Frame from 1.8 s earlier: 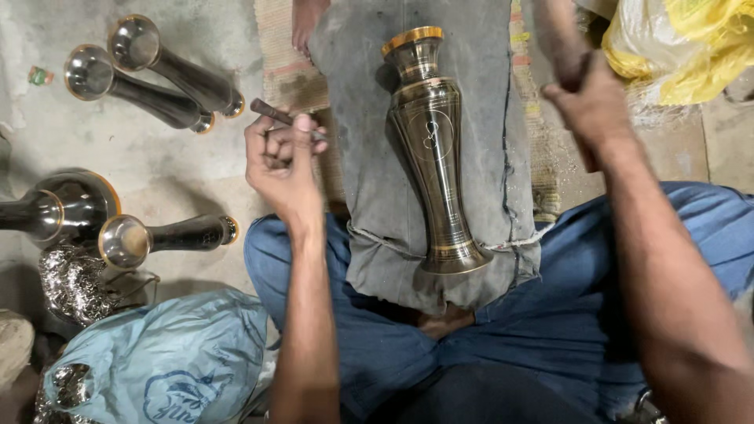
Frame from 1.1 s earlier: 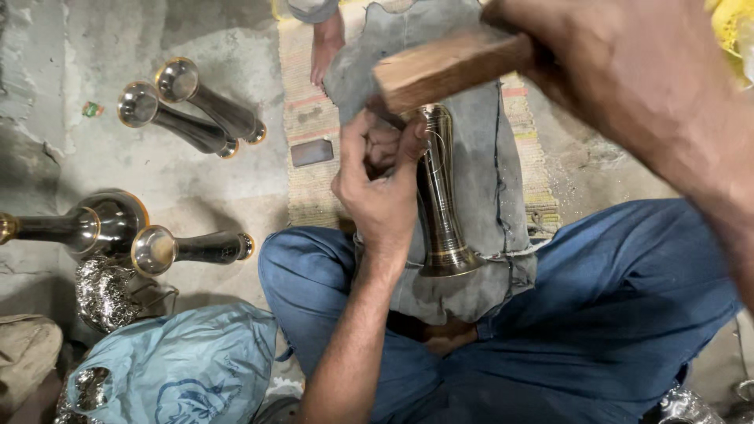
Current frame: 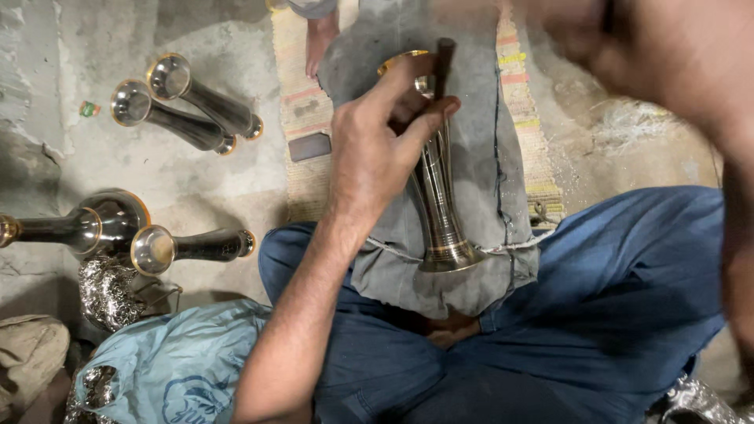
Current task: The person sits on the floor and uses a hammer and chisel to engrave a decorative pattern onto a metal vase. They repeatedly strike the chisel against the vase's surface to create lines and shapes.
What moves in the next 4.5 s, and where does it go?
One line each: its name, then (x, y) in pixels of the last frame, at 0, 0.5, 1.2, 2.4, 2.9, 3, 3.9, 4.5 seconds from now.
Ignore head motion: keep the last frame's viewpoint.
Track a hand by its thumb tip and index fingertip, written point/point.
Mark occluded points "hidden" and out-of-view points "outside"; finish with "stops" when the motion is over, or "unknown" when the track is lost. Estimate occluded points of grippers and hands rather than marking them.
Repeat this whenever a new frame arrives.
dark metal chisel: (441, 82) (472, 91) (483, 123) (444, 110) (421, 93) (419, 95) (373, 99) (371, 112)
wooden block mallet: (554, 9) (601, 56) (577, 117) (577, 79) (565, 19) (521, 21) outside outside
left hand: (452, 105)/(431, 61) (473, 115)/(477, 66) (483, 149)/(510, 101) (443, 132)/(462, 87) (422, 119)/(426, 67) (425, 122)/(427, 72) (388, 106)/(374, 81) (389, 118)/(369, 99)
right hand: (560, 45)/(580, 34) (570, 102)/(599, 76) (562, 132)/(593, 105) (577, 71)/(596, 55) (557, 60)/(578, 24) (544, 47)/(552, 0) outside outside

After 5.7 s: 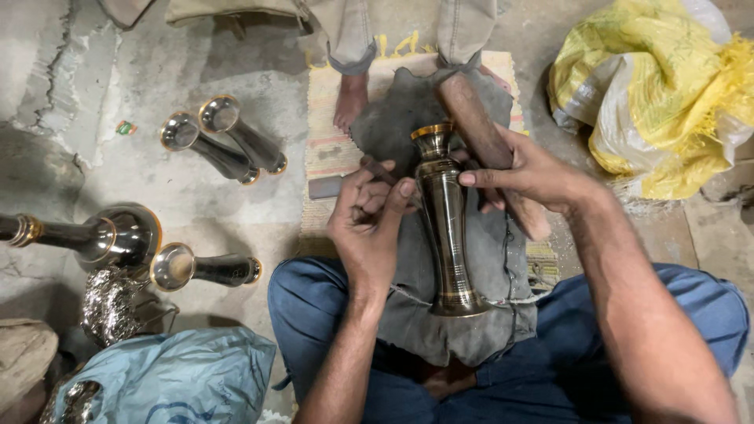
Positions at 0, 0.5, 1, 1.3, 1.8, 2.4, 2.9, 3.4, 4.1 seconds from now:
dark metal chisel: (391, 180) (421, 167) (423, 171) (425, 173) (480, 163) (494, 179) (499, 187) (465, 163) (410, 193)
wooden block mallet: (492, 153) (517, 124) (513, 91) (500, 111) (560, 148) (579, 202) (590, 200) (558, 140) (450, 148)
left hand: (405, 185)/(388, 165) (436, 181)/(412, 156) (440, 182)/(418, 169) (443, 182)/(422, 168) (485, 182)/(483, 144) (491, 196)/(504, 158) (493, 204)/(513, 173) (471, 178)/(465, 140) (433, 196)/(410, 200)
right hand: (459, 180)/(459, 130) (493, 161)/(517, 110) (523, 104)/(541, 66) (531, 105)/(545, 81) (555, 173)/(580, 137) (559, 215)/(586, 204) (568, 202)/(594, 195) (572, 171)/(593, 134) (497, 130)/(510, 103)

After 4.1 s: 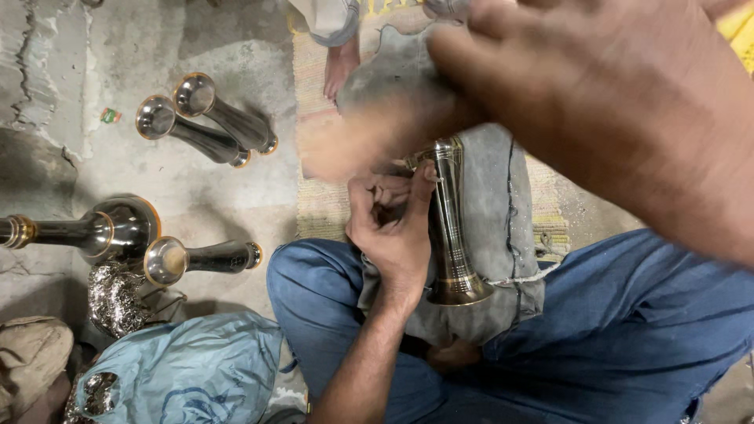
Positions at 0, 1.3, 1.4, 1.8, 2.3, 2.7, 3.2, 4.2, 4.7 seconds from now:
dark metal chisel: (398, 171) (451, 116) (460, 119) (488, 122) (504, 140) (506, 149) (494, 127) (482, 136) (425, 122)
wooden block mallet: (436, 118) (558, 23) (552, 64) (587, 106) (575, 154) (586, 157) (597, 143) (604, 129) (551, 30)
left hand: (424, 172)/(398, 178) (460, 141)/(438, 111) (468, 141)/(449, 111) (491, 146)/(493, 104) (503, 160)/(511, 122) (505, 168)/(522, 131) (490, 151)/(501, 105) (477, 159)/(493, 114) (431, 147)/(415, 110)
right hand: (491, 93)/(504, 58) (558, 71)/(581, 32) (568, 84)/(587, 32) (567, 139)/(593, 113) (557, 167)/(579, 162) (562, 164)/(578, 166) (561, 157)/(595, 148) (581, 135)/(621, 134) (544, 66)/(560, 42)

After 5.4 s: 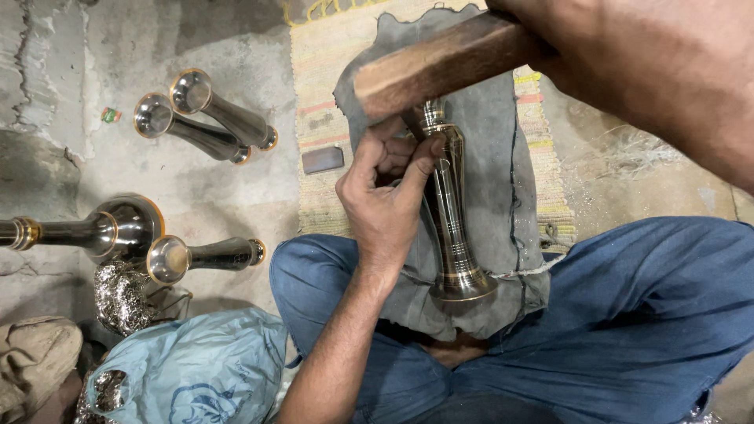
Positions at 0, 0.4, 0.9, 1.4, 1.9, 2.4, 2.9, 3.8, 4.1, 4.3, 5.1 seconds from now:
dark metal chisel: (417, 130) (414, 136) (421, 131) (468, 133) (507, 164) (498, 192) (491, 149) (485, 159) (459, 140) (447, 138) (400, 153)
wooden block mallet: (483, 53) (481, 22) (492, 30) (568, 85) (648, 158) (581, 211) (595, 170) (658, 136) (570, 110) (553, 88) (434, 74)
left hand: (431, 148)/(405, 118) (434, 153)/(405, 127) (437, 155)/(415, 126) (472, 153)/(468, 121) (500, 184)/(523, 151) (479, 195)/(514, 176) (481, 175)/(500, 131) (471, 181)/(489, 144) (451, 166)/(458, 120) (444, 157)/(441, 113) (416, 162)/(397, 139)
right hand: (526, 41)/(534, 27) (517, 43)/(549, 20) (533, 57)/(542, 32) (581, 117)/(604, 77) (581, 159)/(594, 170) (569, 162)/(589, 172) (571, 162)/(598, 157) (597, 148)/(638, 138) (578, 129)/(617, 117) (569, 110)/(595, 83) (488, 57)/(482, 36)

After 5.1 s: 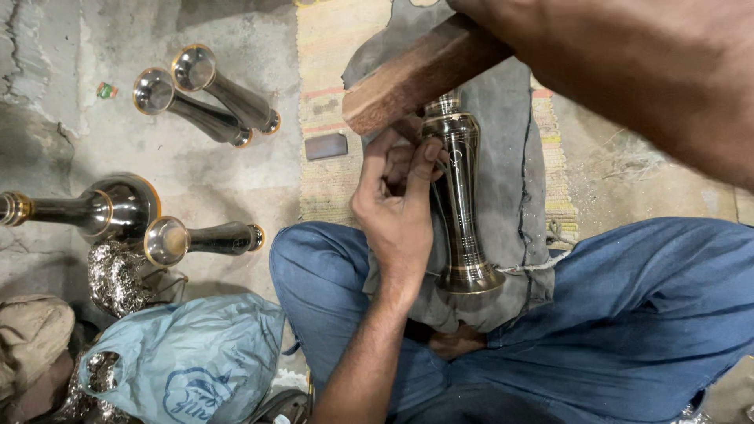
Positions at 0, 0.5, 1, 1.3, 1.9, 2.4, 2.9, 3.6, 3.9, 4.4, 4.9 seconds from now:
dark metal chisel: (415, 138) (410, 152) (481, 111) (501, 165) (480, 125) (421, 121) (403, 141) (429, 139) (432, 145) (454, 118) (481, 121)
wooden block mallet: (454, 57) (447, 67) (569, 131) (602, 190) (621, 117) (506, 30) (401, 11) (422, 56) (442, 47) (532, 34) (572, 43)
left hand: (431, 149)/(412, 124) (428, 152)/(406, 150) (472, 142)/(489, 92) (482, 176)/(511, 152) (463, 151)/(481, 108) (431, 136)/(421, 103) (418, 145)/(403, 128) (450, 147)/(424, 140) (453, 147)/(428, 147) (465, 134)/(444, 105) (485, 141)/(470, 111)
right hand: (511, 41)/(508, 18) (503, 38)/(509, 13) (564, 145)/(580, 117) (609, 142)/(640, 149) (614, 136)/(627, 128) (545, 39)/(564, 27) (488, 34)/(504, 26) (527, 74)/(541, 63) (558, 64)/(572, 53) (585, 64)/(603, 50) (589, 72)/(610, 50)

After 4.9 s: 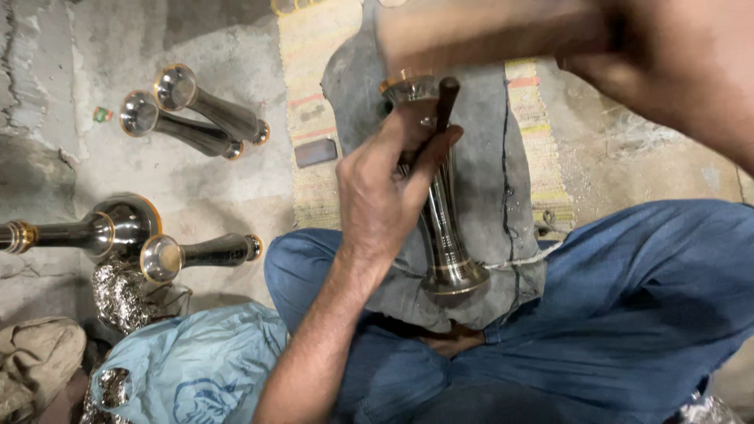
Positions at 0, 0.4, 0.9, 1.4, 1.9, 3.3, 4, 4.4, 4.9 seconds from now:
dark metal chisel: (443, 118) (467, 109) (496, 132) (499, 152) (502, 150) (451, 85) (452, 85) (447, 91) (436, 92)
wooden block mallet: (536, 28) (577, 73) (647, 119) (585, 165) (587, 142) (570, 56) (608, 26) (571, 33) (531, 50)
left hand: (450, 138)/(430, 108) (472, 132)/(466, 94) (494, 154)/(504, 116) (493, 170)/(516, 140) (484, 160)/(507, 132) (448, 108)/(452, 58) (453, 116)/(455, 68) (444, 121)/(445, 75) (428, 120)/(422, 77)
right hand: (556, 58)/(576, 32) (583, 106)/(609, 72) (569, 150)/(585, 154) (573, 167)/(590, 174) (551, 157)/(590, 141) (563, 80)/(592, 45) (570, 94)/(593, 50) (562, 94)/(583, 70) (537, 81)/(561, 25)

